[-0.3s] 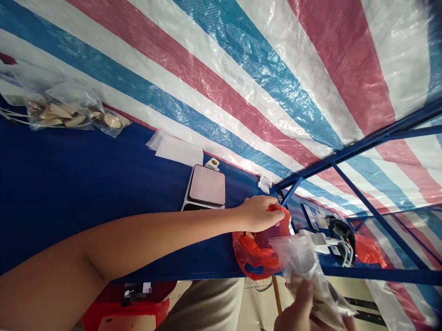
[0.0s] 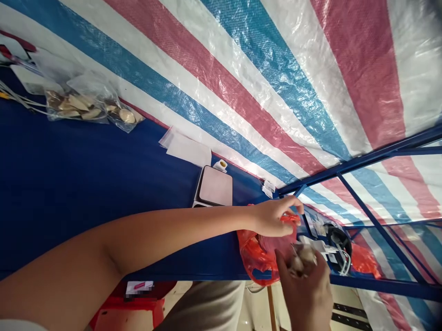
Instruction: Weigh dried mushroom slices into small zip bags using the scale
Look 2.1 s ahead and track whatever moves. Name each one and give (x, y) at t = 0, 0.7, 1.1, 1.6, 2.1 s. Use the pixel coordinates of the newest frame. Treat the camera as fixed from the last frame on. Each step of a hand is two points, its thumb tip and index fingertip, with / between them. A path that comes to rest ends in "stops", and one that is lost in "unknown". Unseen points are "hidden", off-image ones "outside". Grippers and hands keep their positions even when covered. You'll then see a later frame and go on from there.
red plastic bag: (262, 250) (259, 250) (261, 252) (265, 241) (262, 242)
bunch of clear zip bags with mushroom slices: (302, 271) (282, 246) (284, 244) (290, 238) (277, 256)
left hand: (290, 231)/(299, 220) (276, 236)/(277, 238) (288, 232)/(293, 227) (297, 221)/(305, 204) (294, 220)/(297, 214)

